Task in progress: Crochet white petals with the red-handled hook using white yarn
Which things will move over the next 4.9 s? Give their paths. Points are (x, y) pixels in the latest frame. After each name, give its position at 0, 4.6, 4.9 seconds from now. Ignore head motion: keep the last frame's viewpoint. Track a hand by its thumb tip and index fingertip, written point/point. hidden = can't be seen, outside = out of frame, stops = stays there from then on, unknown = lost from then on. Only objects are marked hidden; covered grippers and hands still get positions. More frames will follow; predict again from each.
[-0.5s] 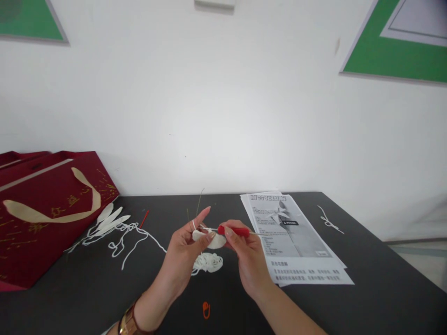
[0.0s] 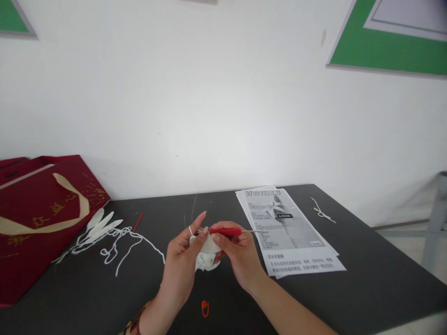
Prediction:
red-handled crochet hook: (226, 231) (241, 231) (239, 236)
white crocheted petal with wire: (207, 244) (216, 236) (214, 238)
left hand: (207, 228)/(206, 213) (218, 232)/(198, 203) (213, 233)/(191, 205)
right hand: (214, 233)/(212, 230) (222, 230)/(224, 229) (220, 233)/(223, 231)

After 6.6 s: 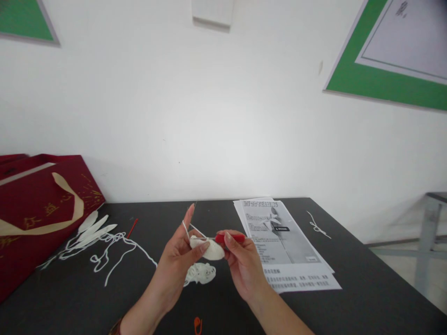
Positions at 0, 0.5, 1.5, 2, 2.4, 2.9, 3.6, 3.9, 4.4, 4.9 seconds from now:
red-handled crochet hook: (230, 238) (231, 240) (230, 238) (232, 241) (242, 242) (251, 245) (237, 285) (234, 272) (217, 271) (242, 269)
white crocheted petal with wire: (208, 248) (208, 249) (205, 258) (206, 256) (208, 273) (207, 273) (199, 253) (201, 247) stops
left hand: (209, 240)/(193, 207) (209, 241)/(187, 208) (206, 250)/(199, 212) (206, 247)/(198, 211) (213, 261)/(209, 221) (213, 261)/(211, 224) (207, 249)/(195, 216) (204, 241)/(185, 210) (203, 241)/(187, 209) (206, 241)/(199, 211)
right hand: (225, 234)/(222, 234) (224, 236)/(221, 233) (230, 234)/(225, 233) (232, 236)/(226, 236) (241, 236)/(236, 246) (248, 241)/(238, 250) (221, 278)/(209, 269) (223, 264)/(212, 254) (220, 286)/(204, 266) (227, 264)/(218, 257)

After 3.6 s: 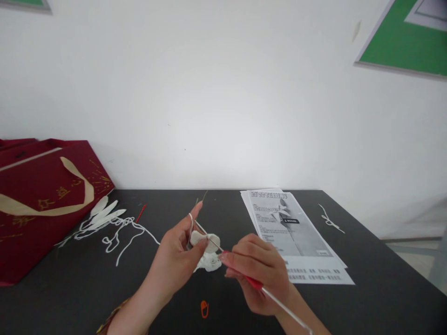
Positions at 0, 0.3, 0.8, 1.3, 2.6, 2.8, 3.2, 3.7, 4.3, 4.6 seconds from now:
red-handled crochet hook: (247, 277) (243, 264) (225, 261) (252, 261) (246, 255) (228, 260) (250, 240) (257, 244) (260, 242) (240, 226)
white crocheted petal with wire: (206, 241) (208, 235) (208, 234) (208, 234) (212, 232) (213, 234) (206, 240) (198, 264) (199, 276) (208, 241)
left hand: (215, 238)/(201, 204) (211, 230)/(191, 197) (210, 230)/(193, 197) (213, 230)/(206, 199) (213, 229)/(206, 202) (210, 230)/(209, 205) (204, 236)/(210, 206) (195, 257)/(217, 224) (198, 271)/(220, 238) (211, 240)/(217, 216)
right hand: (229, 269)/(216, 260) (231, 255)/(220, 244) (228, 277)/(211, 256) (236, 254)/(226, 247) (230, 248)/(222, 237) (228, 266)/(213, 254) (240, 238)/(236, 237) (248, 247)/(240, 247) (254, 242)/(247, 244) (238, 221)/(232, 221)

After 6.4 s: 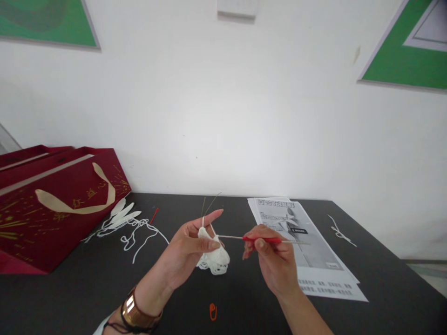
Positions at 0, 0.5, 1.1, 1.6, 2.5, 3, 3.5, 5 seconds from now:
red-handled crochet hook: (263, 240) (267, 244) (249, 232) (250, 238) (255, 235) (268, 241) (258, 265) (239, 266)
white crocheted petal with wire: (214, 249) (210, 259) (220, 243) (217, 242) (221, 256) (220, 256) (215, 245) (228, 237)
left hand: (220, 242)/(222, 212) (213, 256)/(229, 223) (231, 241)/(225, 212) (228, 236)/(217, 210) (233, 251)/(227, 219) (232, 251)/(224, 219) (226, 240)/(215, 214) (223, 234)/(216, 205)
right hand: (256, 240)/(251, 238) (262, 244)/(255, 244) (246, 227)/(239, 226) (242, 237)/(236, 231) (255, 230)/(249, 236) (262, 239)/(253, 244) (245, 261)/(236, 255) (238, 269)/(226, 256)

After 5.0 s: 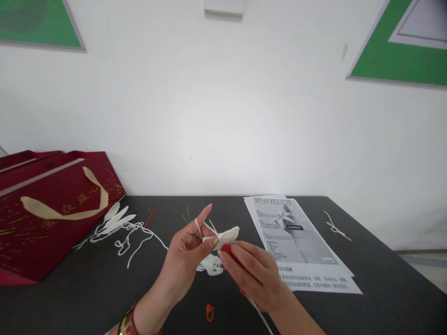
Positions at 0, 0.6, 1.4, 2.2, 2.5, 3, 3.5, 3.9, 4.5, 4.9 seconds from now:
red-handled crochet hook: (233, 265) (232, 265) (267, 246) (249, 230) (244, 232) (245, 246) (251, 248) (258, 246) (262, 256) (263, 256)
white crocheted petal with wire: (222, 237) (221, 237) (222, 254) (215, 238) (216, 240) (215, 239) (211, 247) (207, 253) (203, 269) (202, 274)
left hand: (216, 234)/(210, 205) (216, 236)/(209, 203) (220, 249)/(226, 228) (221, 239)/(221, 213) (221, 239)/(213, 211) (222, 237)/(213, 213) (214, 243)/(219, 214) (208, 252)/(219, 221) (201, 268)/(225, 237) (199, 272)/(225, 240)
right hand: (232, 269)/(219, 256) (233, 273)/(219, 256) (260, 244)/(250, 246) (246, 221)/(240, 226) (241, 225)/(235, 227) (235, 246)/(228, 238) (242, 246)/(237, 244) (250, 247)/(244, 245) (251, 259)/(245, 257) (251, 261)/(246, 259)

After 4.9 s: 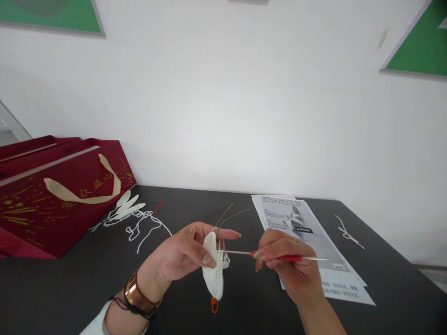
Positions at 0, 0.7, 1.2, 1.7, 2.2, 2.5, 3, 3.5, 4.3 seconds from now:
red-handled crochet hook: (279, 256) (273, 246) (276, 249) (273, 249) (274, 250) (272, 253) (263, 241) (267, 241) (267, 243)
white crocheted petal with wire: (212, 267) (214, 276) (218, 249) (218, 251) (215, 251) (217, 244) (219, 233) (223, 236) (224, 233)
left hand: (210, 265)/(236, 236) (215, 279)/(236, 247) (235, 250)/(237, 222) (230, 247)/(231, 216) (227, 248)/(229, 220) (230, 242)/(228, 221) (228, 231)/(230, 213) (228, 234)/(227, 207) (226, 225)/(219, 199)
right hand: (265, 260)/(260, 257) (272, 245)/(264, 247) (267, 251)/(260, 250) (265, 248)/(259, 246) (265, 250)/(260, 246) (260, 252)/(256, 245) (252, 235)/(249, 231) (257, 230)/(252, 233) (259, 234)/(248, 238)

